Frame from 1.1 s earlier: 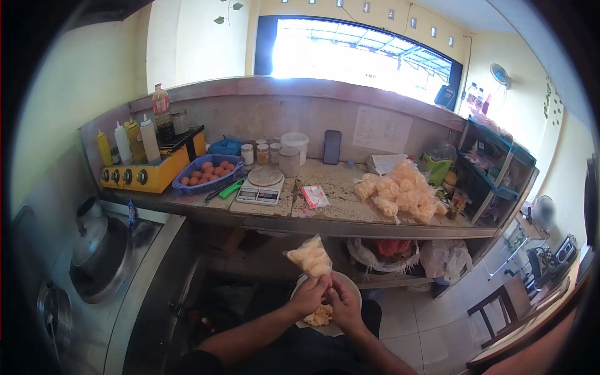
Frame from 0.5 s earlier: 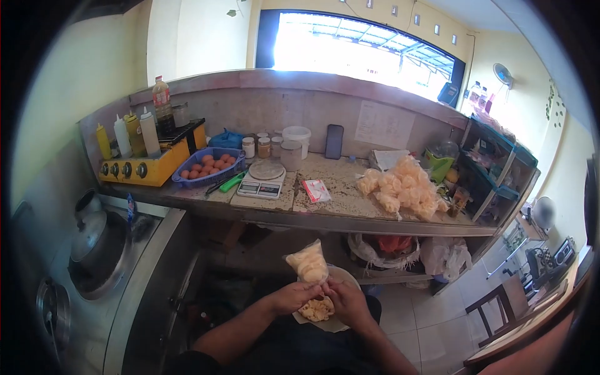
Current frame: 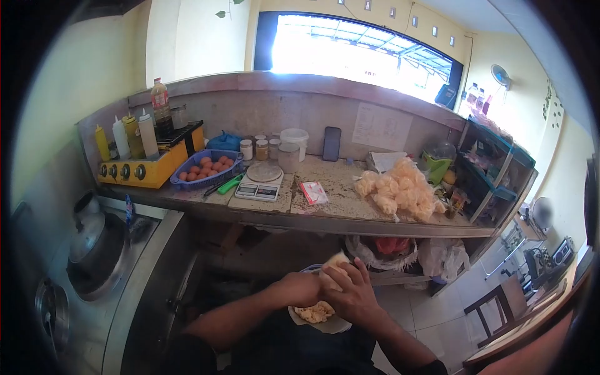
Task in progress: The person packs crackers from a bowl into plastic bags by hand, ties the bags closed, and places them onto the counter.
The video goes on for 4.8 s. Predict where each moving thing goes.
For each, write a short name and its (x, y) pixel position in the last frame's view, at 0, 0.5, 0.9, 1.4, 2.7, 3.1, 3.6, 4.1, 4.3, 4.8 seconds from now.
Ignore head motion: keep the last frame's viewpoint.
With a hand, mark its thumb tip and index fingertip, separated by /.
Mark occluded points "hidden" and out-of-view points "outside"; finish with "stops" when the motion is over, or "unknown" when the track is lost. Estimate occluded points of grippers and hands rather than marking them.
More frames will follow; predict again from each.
clear plastic bag of crackers: (335, 270) (333, 290) (328, 285) (341, 297) (333, 278) (338, 276) (342, 286) (328, 297) (325, 305) (328, 305)
left hand: (320, 295)/(316, 294) (331, 270)/(327, 269) (339, 264)/(335, 263) (336, 276)/(344, 269) (332, 252)/(330, 251) (341, 261)/(340, 254) (343, 261)/(350, 256) (339, 280)/(351, 270) (337, 287)/(349, 278) (338, 286)/(342, 278)
right hand: (330, 295)/(327, 290) (335, 279)/(338, 272) (339, 277)/(341, 269) (350, 275)/(352, 268) (338, 260)/(338, 257) (348, 263)/(352, 260) (356, 267)/(364, 259) (347, 273)/(350, 272) (344, 282)/(346, 283) (345, 281)/(345, 282)

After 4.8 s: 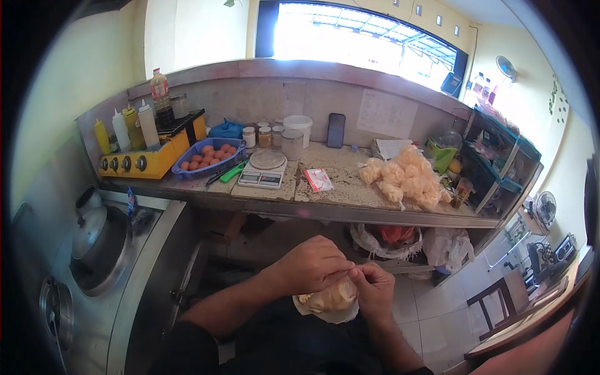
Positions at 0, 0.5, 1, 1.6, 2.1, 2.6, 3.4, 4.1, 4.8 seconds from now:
clear plastic bag of crackers: (334, 296) (339, 299) (343, 300) (343, 298) (344, 292) (342, 306) (334, 305) (338, 297) (375, 194)
left hand: (344, 277)/(349, 268) (349, 274)/(345, 268) (342, 280)/(349, 276) (346, 287)/(345, 279) (343, 291)/(345, 270) (335, 296)/(342, 283) (336, 301)/(345, 293) (333, 285)/(334, 256) (289, 289)/(281, 267)
right hand: (352, 271)/(351, 272) (347, 278)/(348, 272) (353, 280)/(352, 273) (352, 287)/(351, 278) (347, 295)/(349, 284) (344, 296)/(349, 278) (340, 291)/(335, 288) (342, 281)/(341, 277) (393, 182)/(393, 182)

